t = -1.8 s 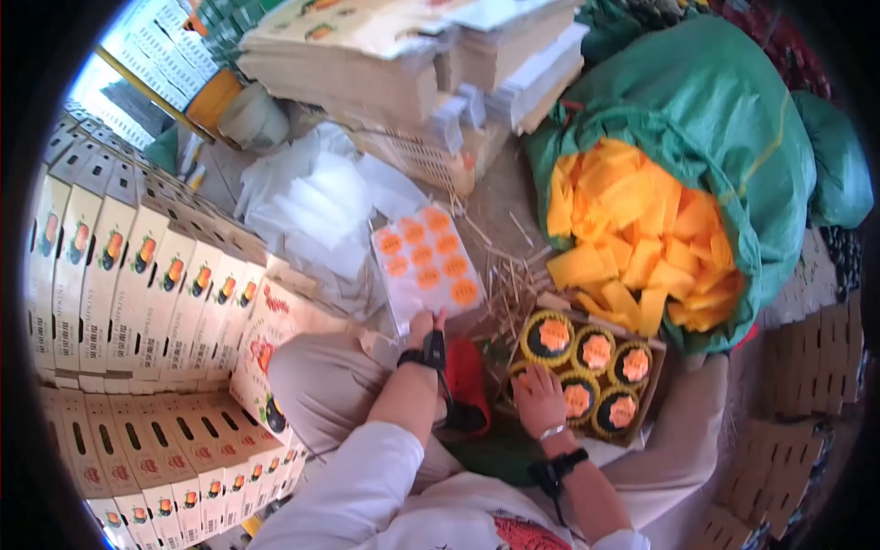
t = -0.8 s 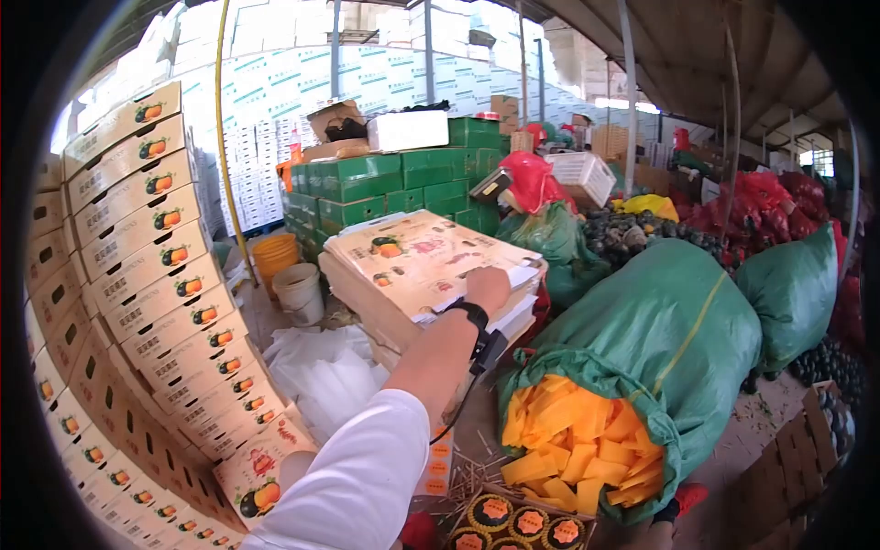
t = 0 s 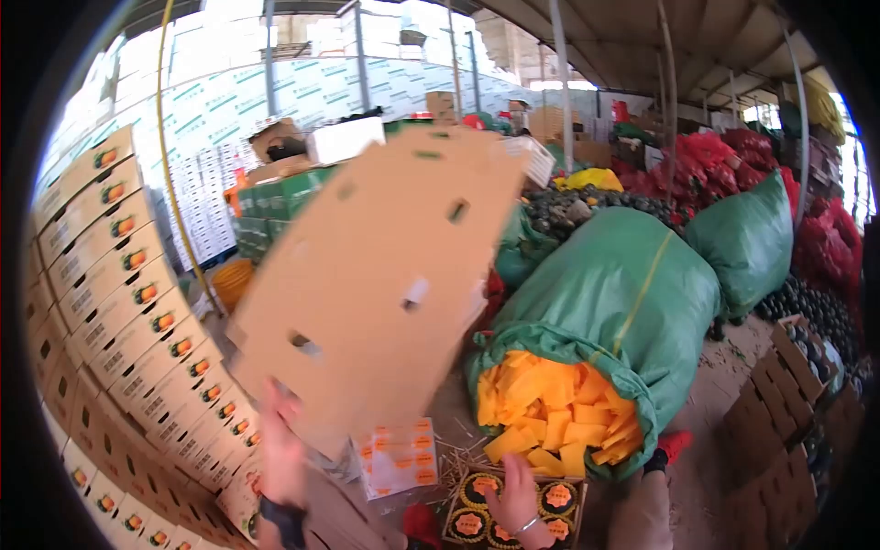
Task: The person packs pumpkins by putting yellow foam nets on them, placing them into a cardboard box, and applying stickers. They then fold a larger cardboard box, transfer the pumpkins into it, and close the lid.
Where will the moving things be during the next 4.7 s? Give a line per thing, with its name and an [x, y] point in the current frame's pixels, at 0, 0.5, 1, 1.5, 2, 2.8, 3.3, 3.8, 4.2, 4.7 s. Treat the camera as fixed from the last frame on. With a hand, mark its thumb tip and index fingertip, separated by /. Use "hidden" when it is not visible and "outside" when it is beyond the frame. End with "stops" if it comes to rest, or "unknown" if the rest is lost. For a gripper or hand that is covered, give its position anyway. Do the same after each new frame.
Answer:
printed cardboard box lid: [378, 282] [357, 442] [372, 480] [380, 447] [391, 476] [396, 487] [408, 506] [556, 429] [542, 451] [508, 503]
left hand: [263, 379]/[278, 379] [256, 494]/[258, 483] [275, 502]/[256, 509] [316, 541]/[290, 519] outside [294, 400]/[307, 387] [356, 449]/[365, 429] [389, 445]/[400, 444] [464, 460]/[480, 465] [454, 500]/[455, 508]
right hand: [486, 489]/[500, 469] outside/[431, 535] outside outside outside/[399, 527] [477, 410]/[451, 392] [448, 450]/[452, 441] [523, 511]/[521, 518] [585, 485]/[569, 481] [574, 509]/[566, 517]

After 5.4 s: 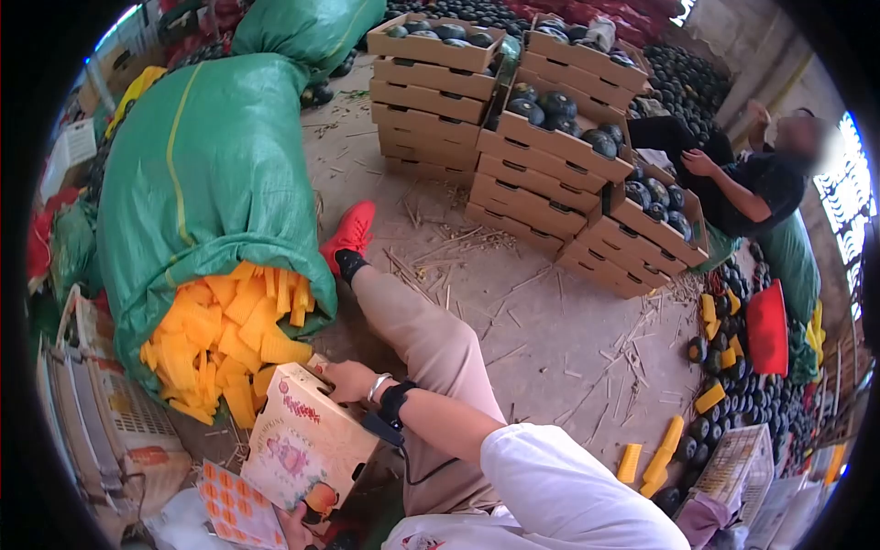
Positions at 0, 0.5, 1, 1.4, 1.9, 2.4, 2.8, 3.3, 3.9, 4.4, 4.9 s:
stack of cardboard pumpkin trays: [533, 195] [533, 195] [533, 195] [533, 195] [533, 195] [537, 192] [535, 195] [532, 232] [499, 330] [494, 274] [494, 274]
open cardboard pumpkin tray: [561, 128] [561, 128] [561, 128] [561, 128] [561, 128] [557, 134] [555, 134] [552, 165] [519, 260] [522, 278] [433, 382]
small dark green pumpkin: hidden hidden hidden hidden hidden hidden hidden hidden [609, 271] [618, 304] [489, 374]
dark green pumpkin: hidden hidden hidden hidden hidden hidden hidden hidden [590, 295] [582, 314] [507, 380]
large dark green pumpkin: hidden hidden hidden hidden hidden hidden hidden hidden [534, 224] [521, 249] [413, 362]
small green pumpkin with yellow patch: hidden hidden hidden hidden hidden hidden hidden hidden [481, 206] [451, 234] [346, 373]
dark green pumpkin: hidden hidden hidden hidden hidden hidden hidden hidden [533, 279] [524, 303] [434, 409]
left hand: [293, 498]/[293, 490] [279, 470]/[256, 470] [281, 472]/[257, 472] [279, 471]/[266, 475] [281, 467]/[270, 463] [256, 471]/[265, 469] [256, 473]/[268, 472] [260, 473]/[265, 473] [271, 485]/[268, 485] [256, 481]/[248, 476] [364, 447]/[343, 394]
right hand: [333, 395]/[333, 383] [339, 392]/[325, 387] [310, 402]/[307, 370] [315, 406]/[313, 379] [514, 260]/[515, 262] [505, 236]/[508, 222] [503, 232]/[509, 229] [486, 277]/[490, 279] [445, 376]/[445, 363] [463, 325]/[463, 317] [439, 433]/[432, 417]

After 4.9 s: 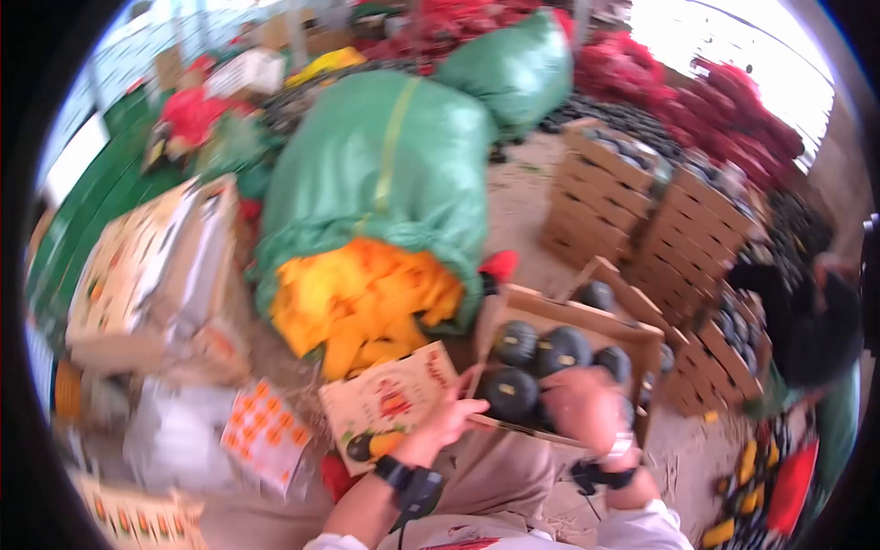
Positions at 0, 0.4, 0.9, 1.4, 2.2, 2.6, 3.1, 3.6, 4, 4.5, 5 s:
open cardboard pumpkin tray: [564, 374] [470, 398] [371, 399] [383, 398] stops
small dark green pumpkin: [612, 364] [520, 373] [408, 370] [408, 370] [408, 370] [408, 370] [409, 370] [400, 441] [405, 441] [413, 428] [424, 366]
dark green pumpkin: [597, 406] [539, 426] [428, 413] stops
large dark green pumpkin: [562, 352] [470, 378] [371, 391] stops
small green pumpkin with yellow patch: [514, 344] [417, 378] [337, 406] stops
dark green pumpkin: [547, 400] [474, 434] [386, 428] stops
yellow foam net: hidden hidden hidden [409, 292] [413, 500] [411, 451] [373, 421] [394, 418] [411, 419] [420, 426] [434, 366]
yellow foam net: hidden hidden hidden hidden hidden hidden hidden hidden hidden [384, 339] [403, 326]
left hand: [485, 407]/[484, 368] [391, 454]/[388, 410] [340, 465]/[327, 437] [336, 454]/[315, 428] [401, 478]/[398, 466] [391, 444]/[383, 437] [365, 421]/[360, 408] [372, 448]/[385, 414] [391, 447]/[387, 417] [410, 437]/[374, 406] [437, 376]/[424, 348]
right hand: [563, 399]/[565, 385] [559, 394]/[559, 354] [438, 318]/[433, 303] [415, 286]/[411, 271] [422, 488]/[410, 483] [426, 436]/[422, 429] [411, 388]/[405, 357] [409, 410]/[392, 410] [416, 411]/[416, 409] [427, 398]/[399, 405] [424, 327]/[416, 327]

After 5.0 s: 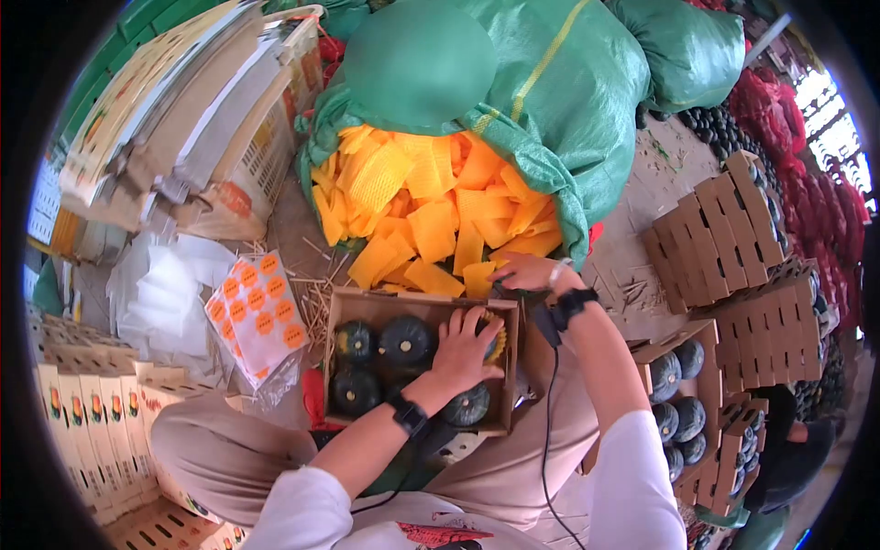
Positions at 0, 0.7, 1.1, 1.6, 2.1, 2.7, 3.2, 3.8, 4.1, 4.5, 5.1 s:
dark green pumpkin: [466, 403] [466, 403] [466, 403] [466, 403] [440, 445] [440, 466] [478, 400] stops
yellow foam net: [480, 278] [412, 507] [396, 534] [429, 446] [415, 435] [438, 477] [488, 406] [471, 399] stops
yellow foam net: hidden hidden hidden hidden hidden hidden hidden hidden [527, 274] [403, 521] [400, 444]
left hand: [495, 364]/[497, 325] [430, 482]/[449, 446] [424, 512]/[424, 484] [412, 447]/[420, 426] [431, 476]/[431, 419] [438, 492]/[423, 431] [484, 426]/[491, 382] [448, 396]/[448, 375] [373, 397]/[375, 356] [418, 505]/[416, 481] [381, 448]/[377, 432]
right hand: [502, 286]/[491, 278] [446, 479]/[444, 461] [421, 507]/[417, 493] [452, 438]/[456, 415] [476, 428]/[470, 405] [475, 451]/[452, 432] [508, 417]/[514, 408] [548, 257]/[542, 244] [539, 265]/[544, 239] [417, 508]/[414, 484] [424, 452]/[421, 441]

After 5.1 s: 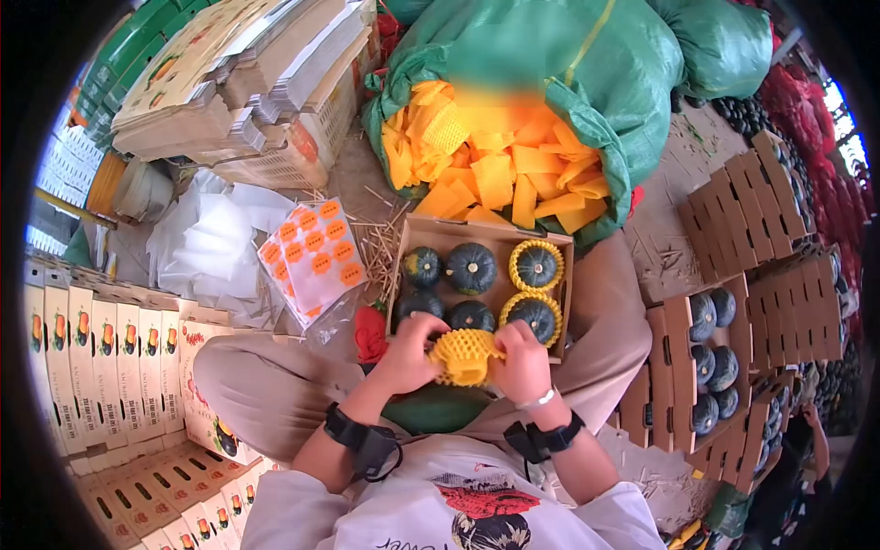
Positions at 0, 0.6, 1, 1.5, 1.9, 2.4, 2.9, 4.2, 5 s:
large dark green pumpkin: [470, 268] [456, 322] [466, 373] [469, 364] [474, 260] [484, 266] stops
small green pumpkin with yellow patch: [422, 267] [422, 267] [422, 267] [422, 267] [422, 267] [422, 267] [422, 267] [418, 327] [410, 344]
yellow foam net: [465, 356] [435, 292] [463, 332] [483, 365] [488, 259] [484, 267] stops
yellow foam net: hidden hidden hidden hidden hidden [592, 196] [434, 410] [377, 313] [412, 350]
left hand: [448, 355]/[446, 338] [437, 335]/[430, 293] [426, 378]/[454, 339] [475, 397]/[471, 332] [498, 284]/[497, 240] [434, 261]/[432, 243] [462, 396]/[468, 363] [389, 353]/[379, 297] [406, 367]/[389, 314]
right hand: [489, 361]/[488, 348] [489, 290]/[473, 278] [489, 330]/[480, 329] [499, 326]/[467, 320] [517, 274]/[515, 251] [602, 197]/[599, 178] [457, 413]/[455, 396] [438, 308]/[429, 309] [437, 344]/[434, 325]

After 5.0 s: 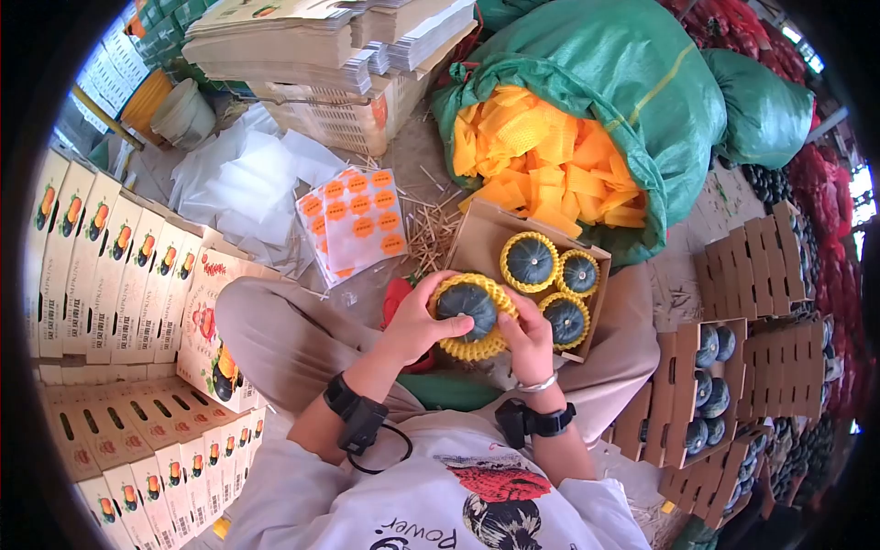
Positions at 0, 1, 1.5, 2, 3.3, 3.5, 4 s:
small green pumpkin with yellow patch: [466, 312] [494, 235] [490, 235] stops
dark green pumpkin: [512, 307] [512, 307] [512, 307] [512, 307] [501, 315] [492, 357] [502, 340]
yellow foam net: [470, 318] [504, 235] [491, 234] stops
yellow foam net: hidden [565, 218] [554, 216] [514, 308] [501, 283] [515, 317] [511, 342]
left hand: [475, 326]/[463, 277] [499, 251]/[509, 214] [498, 250]/[506, 225] [496, 308]/[501, 263] [498, 328]/[494, 287] [499, 354]/[517, 314] [517, 353]/[500, 303]
right hand: [502, 313]/[501, 296] [514, 260]/[520, 240] [560, 229]/[554, 225] [531, 298]/[537, 291] [499, 328]/[518, 295] [535, 329]/[518, 317] [552, 335]/[534, 323]

